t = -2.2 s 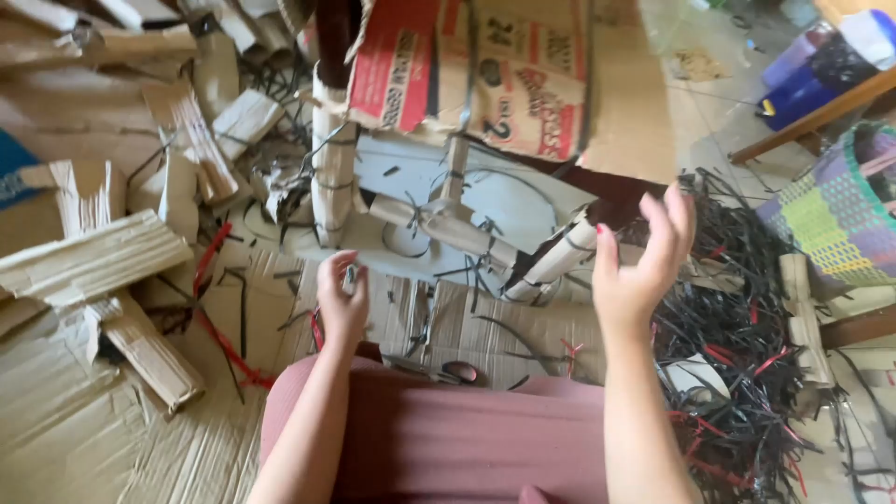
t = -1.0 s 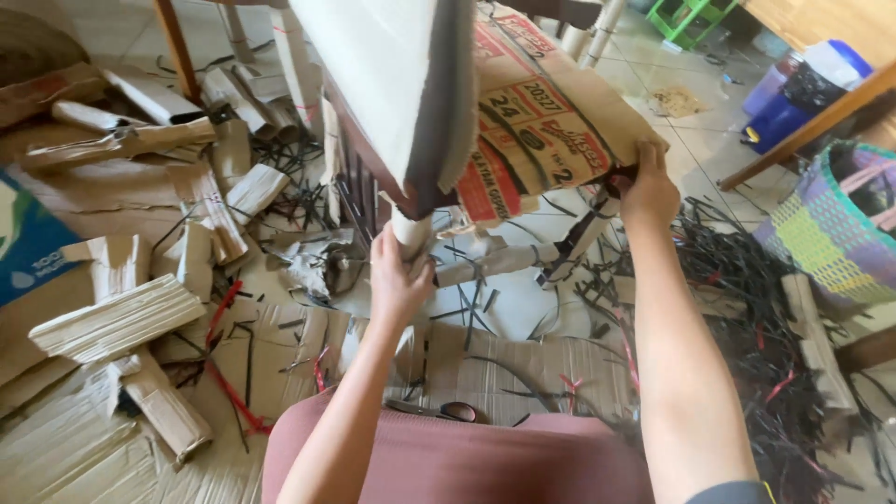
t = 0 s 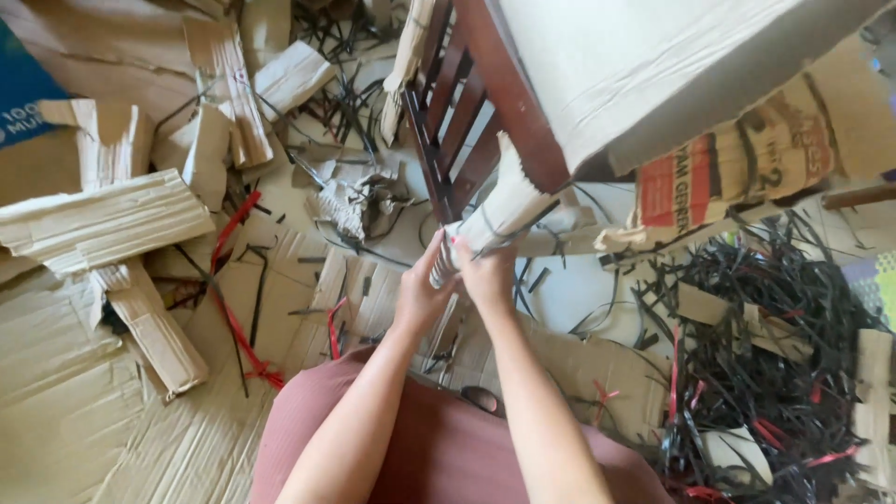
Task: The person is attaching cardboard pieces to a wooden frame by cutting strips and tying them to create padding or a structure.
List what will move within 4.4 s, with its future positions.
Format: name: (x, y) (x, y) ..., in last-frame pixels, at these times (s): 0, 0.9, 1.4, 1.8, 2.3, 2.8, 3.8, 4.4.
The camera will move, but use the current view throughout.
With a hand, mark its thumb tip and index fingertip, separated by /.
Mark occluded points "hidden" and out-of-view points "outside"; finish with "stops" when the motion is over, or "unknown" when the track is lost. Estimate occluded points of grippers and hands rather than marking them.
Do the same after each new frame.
wooden chair wrapped in cardboard: (602, 126) (663, 145) (705, 146) (692, 141) (596, 121) (657, 80) (645, 110) (696, 204)
left hand: (460, 278)/(443, 231) (429, 267)/(439, 248) (485, 146)/(455, 82) (494, 127)/(480, 100) (459, 210)/(416, 182) (564, 270)/(546, 223) (443, 74)/(418, 50) (481, 231)/(458, 219)
right hand: (463, 242)/(490, 220) (593, 302)/(640, 289) (588, 308)/(615, 319) (583, 312)/(607, 327) (611, 256)/(631, 249) (572, 279)/(613, 262) (613, 268)/(662, 265) (711, 298)/(733, 297)

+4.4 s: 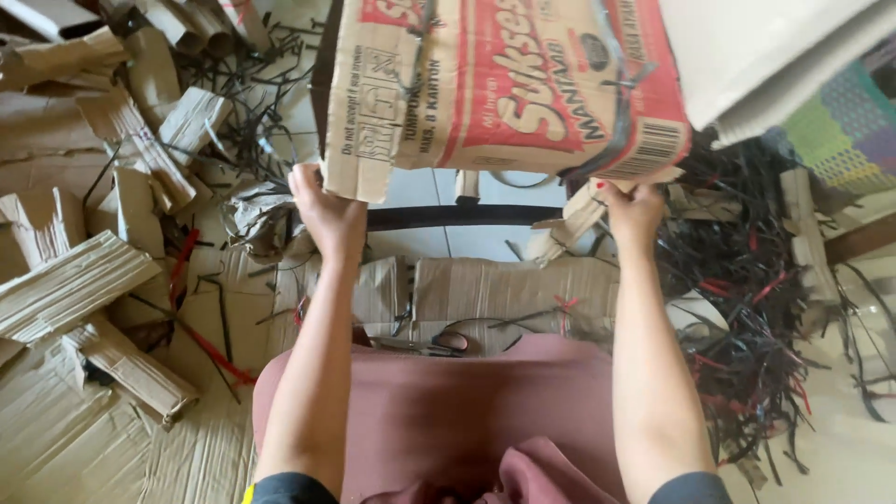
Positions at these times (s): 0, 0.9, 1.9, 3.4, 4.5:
wooden chair wrapped in cardboard: (511, 98) (473, 126) stops
black-handled scissors: (434, 344) (434, 344) (515, 299) (469, 340) (476, 352)
black plastic tying strip: hidden (534, 310) (486, 320) (378, 268) (423, 264)
left hand: (359, 182)/(330, 176) (439, 396)/(462, 387) (458, 327)/(458, 322) (307, 233)/(312, 239) (438, 274)/(447, 277)
right hand: (602, 185)/(620, 177) (478, 336)/(473, 333) (524, 318)/(532, 310) (495, 337)/(451, 370) (499, 345)/(452, 379)

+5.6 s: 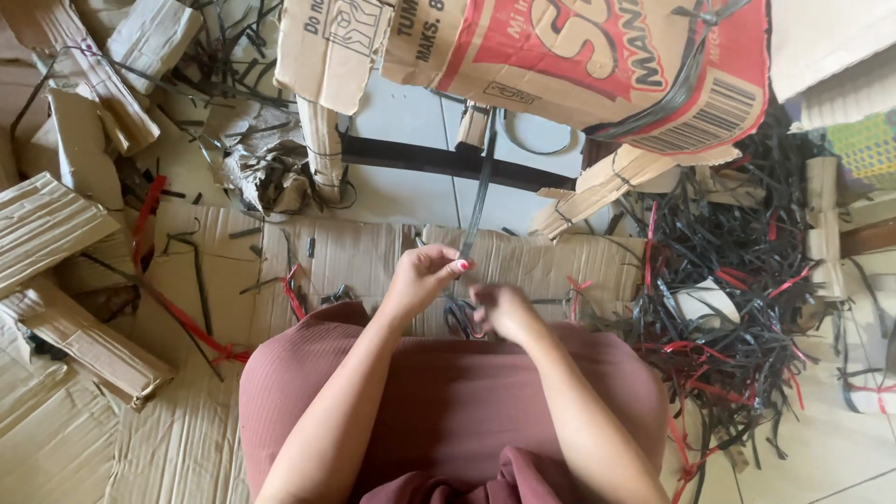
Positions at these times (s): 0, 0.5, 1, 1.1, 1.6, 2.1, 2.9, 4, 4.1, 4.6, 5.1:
black-handled scissors: (463, 316) (443, 324) stops
black plastic tying strip: (476, 217) (483, 249) (456, 259) (459, 264) (471, 270) (471, 274) (462, 280) (468, 287) (468, 287) (466, 273) (466, 272)
left hand: (471, 263)/(467, 258) (459, 235)/(466, 230) (464, 242)/(464, 241) (467, 248)/(467, 246) (473, 251)/(475, 254) (463, 249)/(470, 256) (463, 256)/(459, 250) (474, 261)/(466, 261) (475, 263)/(467, 262) (466, 248)/(465, 250) (471, 251)/(473, 251)
right hand: (476, 299)/(469, 295) (471, 274)/(482, 291) (475, 240)/(473, 236) (476, 240)/(475, 236) (476, 241)/(476, 252) (475, 242)/(476, 251) (463, 244)/(471, 246) (476, 241)/(475, 225) (477, 240)/(473, 225) (475, 245)/(479, 242) (480, 242)/(483, 229)

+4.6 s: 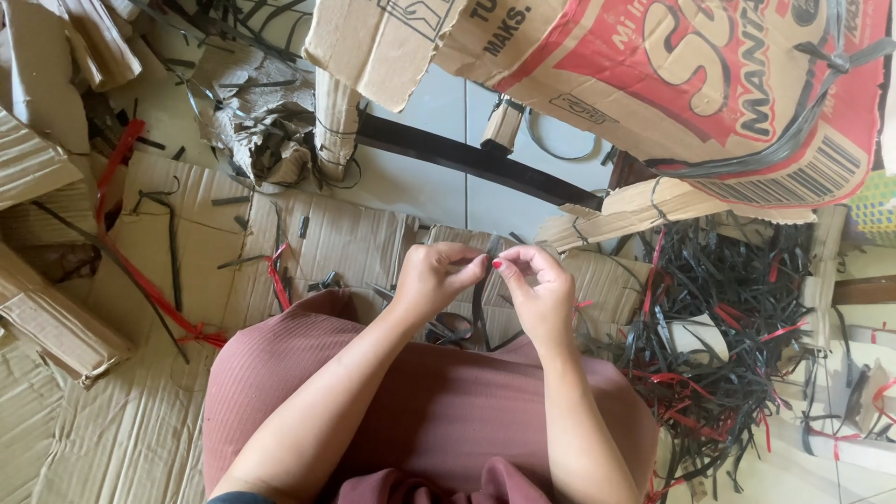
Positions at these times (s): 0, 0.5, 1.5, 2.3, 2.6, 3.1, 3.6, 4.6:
black plastic tying strip: (482, 288) (483, 288) (484, 291) (446, 270) (494, 257) (470, 284) (406, 310) (397, 358)
left hand: (486, 261)/(483, 262) (492, 267)/(493, 266) (491, 261)/(491, 258) (425, 203)/(428, 200) (480, 248)/(478, 236) (419, 250)/(428, 267) (383, 248)/(383, 254) (338, 375)/(334, 379)
right hand: (497, 260)/(501, 257) (502, 258)/(507, 243) (493, 264)/(493, 254) (471, 304)/(481, 257) (514, 259)/(502, 280) (507, 291)/(505, 287) (455, 334)/(452, 318) (381, 385)/(384, 375)

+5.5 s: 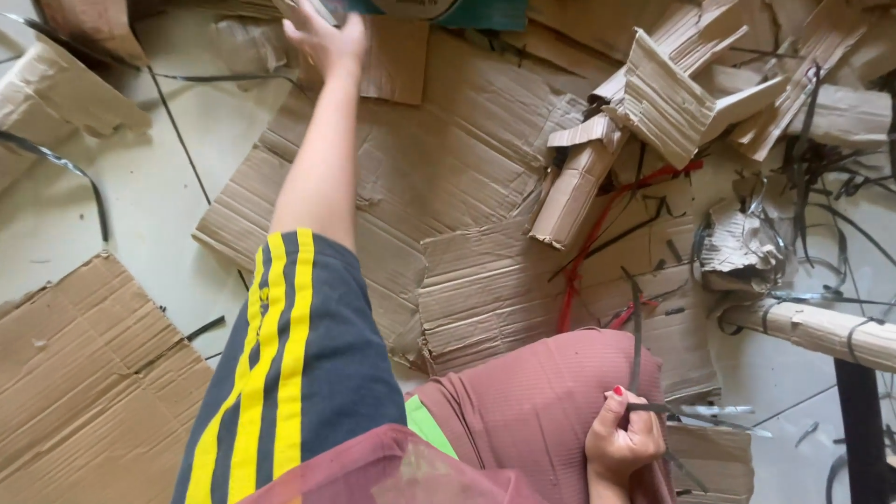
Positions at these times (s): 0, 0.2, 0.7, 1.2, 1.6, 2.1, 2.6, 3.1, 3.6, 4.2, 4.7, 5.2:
black plastic tying strip: (638, 385) (639, 392) (633, 398) (684, 460) outside outside outside outside outside outside outside outside
folded cardboard piece with purple print: (319, 11) (329, 15) (358, 29) (803, 443) outside outside outside outside outside outside outside outside
left hand: (352, 12)/outside (314, 3)/outside (358, 135)/(365, 109) (596, 411)/(612, 400) outside outside outside (777, 454)/(769, 441) (877, 503)/(825, 484) (782, 385)/(778, 384) (772, 383)/(762, 376) (817, 436)/(778, 430)
right hand: (624, 392)/(612, 392) (625, 403)/(612, 404) (621, 401)/(613, 397) (680, 463)/(649, 458) outside outside outside outside outside outside outside outside

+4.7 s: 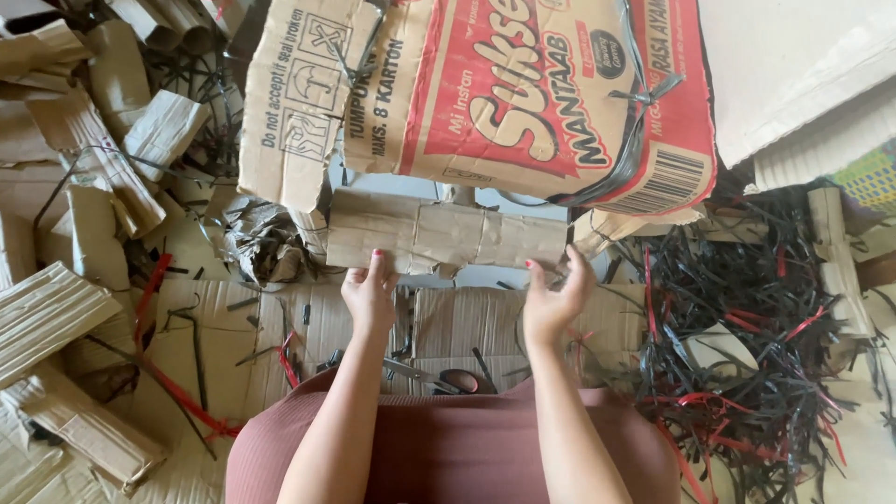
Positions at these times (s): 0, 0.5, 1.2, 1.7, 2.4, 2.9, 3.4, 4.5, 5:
black plastic tying strip: (567, 259) (527, 291) hidden hidden hidden (442, 317) (405, 299) (393, 331) (383, 273)
folded cardboard piece with purple print: (448, 234) (444, 233) (444, 233) (443, 228) (450, 251) stops
left hand: (376, 255)/(375, 255) (396, 257)/(397, 279) (413, 245)/(417, 202) (412, 240)/(406, 213) (416, 280)/(416, 230) (436, 305)/(451, 303) (407, 287)/(415, 285) (373, 290)/(352, 276) (363, 272)/(368, 266)
right hand: (530, 257)/(570, 247) (488, 257)/(490, 226) (491, 254)/(490, 225) (487, 244)/(494, 227) (495, 295)/(507, 241) (445, 348)/(430, 337) (436, 340)/(443, 311) (440, 214)/(441, 206) (421, 225)/(433, 225)

